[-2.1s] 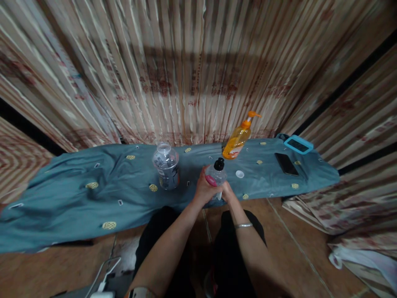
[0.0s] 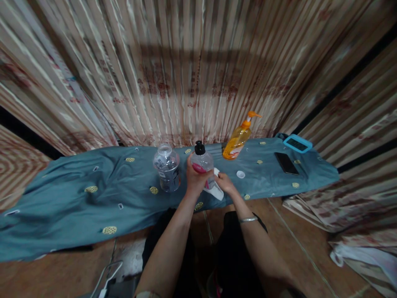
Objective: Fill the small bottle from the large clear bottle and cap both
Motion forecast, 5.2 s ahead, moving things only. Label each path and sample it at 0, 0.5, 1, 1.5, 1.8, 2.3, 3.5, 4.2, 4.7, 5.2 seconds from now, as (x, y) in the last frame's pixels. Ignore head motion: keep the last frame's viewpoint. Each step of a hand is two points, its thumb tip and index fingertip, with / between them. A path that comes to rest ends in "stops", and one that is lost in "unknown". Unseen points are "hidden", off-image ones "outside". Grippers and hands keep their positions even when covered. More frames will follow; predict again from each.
small pink-labeled bottle with black cap: (202, 166) (209, 164) (225, 159) (229, 156) (238, 155) stops
large clear plastic bottle: (167, 170) (167, 170) (167, 170) (167, 170) (167, 170) (167, 170) (171, 160) (188, 176) stops
white bottle cap: (241, 174) (241, 174) (241, 174) (241, 174) (241, 174) (241, 174) (219, 192) (223, 173) (221, 177) (221, 176)
left hand: (211, 170)/(197, 154) (220, 170)/(204, 154) (234, 168)/(219, 149) (235, 162)/(224, 152) (239, 164)/(230, 157) (242, 166)/(236, 159) (183, 165)/(158, 150) (204, 182)/(203, 163) (202, 185)/(206, 166) (203, 186)/(207, 167)
right hand: (210, 169)/(210, 168) (208, 178)/(213, 168) (220, 165)/(222, 160) (227, 160)/(229, 155) (233, 160)/(234, 157) unknown

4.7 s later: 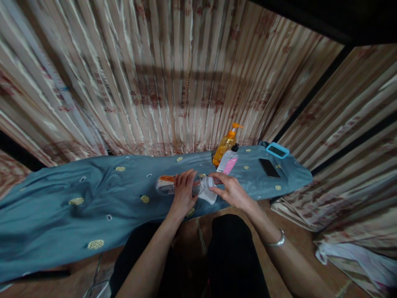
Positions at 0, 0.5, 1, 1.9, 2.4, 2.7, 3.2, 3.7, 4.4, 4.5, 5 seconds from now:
right hand: (207, 187)/(206, 178) (207, 186)/(206, 178) (207, 185)/(206, 178) (206, 185)/(205, 177) (203, 185)/(203, 178) (202, 184)/(203, 180) (202, 182)/(204, 178) (203, 184)/(203, 176) (203, 184)/(202, 178) (203, 184)/(202, 178) (200, 182)/(202, 179)

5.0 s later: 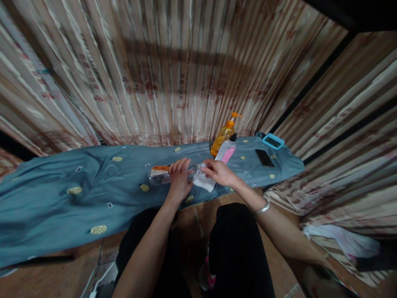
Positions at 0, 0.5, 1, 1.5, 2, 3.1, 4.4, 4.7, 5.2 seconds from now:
large clear plastic bottle: (174, 173) (174, 173) (173, 172) (174, 170) (181, 164) (186, 165) (189, 167) (190, 166) (183, 166)
white bottle cap: (203, 167) (201, 166) (200, 165) (198, 162) (186, 150) (188, 149) (191, 148) (191, 149) (182, 150)
white tissue: (204, 181) (204, 181) (204, 181) (204, 181) (204, 170) (196, 153) (198, 179) (203, 156) (195, 162)
left hand: (190, 177)/(190, 160) (190, 175)/(188, 159) (190, 173)/(186, 158) (191, 172)/(183, 155) (191, 169)/(175, 154) (193, 172)/(180, 154) (195, 169)/(178, 153) (192, 168)/(183, 157) (194, 168)/(178, 154)
right hand: (198, 171)/(200, 168) (197, 171)/(199, 166) (196, 170)/(198, 164) (196, 169)/(199, 164) (196, 177)/(199, 171) (184, 157)/(187, 149) (192, 167)/(191, 166) (200, 154)/(199, 149) (193, 166)/(197, 154)

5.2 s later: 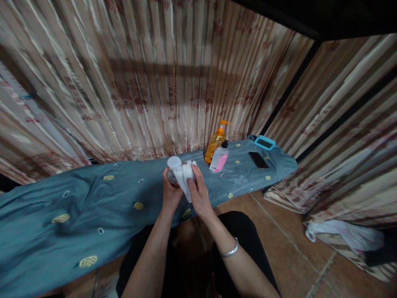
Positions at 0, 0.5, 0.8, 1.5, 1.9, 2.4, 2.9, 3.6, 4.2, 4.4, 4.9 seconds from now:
large clear plastic bottle: (177, 179) (185, 181) (186, 179) (176, 181) (171, 180) (163, 179) (169, 182) (129, 181) (128, 180) (130, 181) (136, 180)
white bottle cap: (174, 163) (183, 166) (185, 163) (163, 158) (155, 158) (157, 161) (169, 165) (124, 163) (121, 163) (125, 165) (131, 161)
white tissue: (185, 178) (194, 169) (197, 187) (191, 180) (191, 192) (193, 188) (183, 174) (202, 178) (189, 192) (218, 183) (165, 208)
left hand: (188, 180)/(171, 167) (193, 186)/(177, 169) (194, 184)/(176, 167) (182, 178)/(167, 168) (176, 176)/(158, 168) (174, 181)/(152, 169) (178, 188)/(159, 171) (144, 180)/(114, 171) (143, 179)/(110, 174) (145, 181)/(117, 177) (149, 184)/(127, 176)
right hand: (186, 179)/(190, 166) (188, 165)/(186, 164) (192, 176)/(191, 173) (187, 175)/(186, 175) (183, 186)/(179, 187) (188, 190)/(187, 188) (171, 172)/(171, 170) (196, 180)/(199, 174) (186, 205)/(186, 195) (209, 190)/(210, 181) (164, 225)/(163, 213)

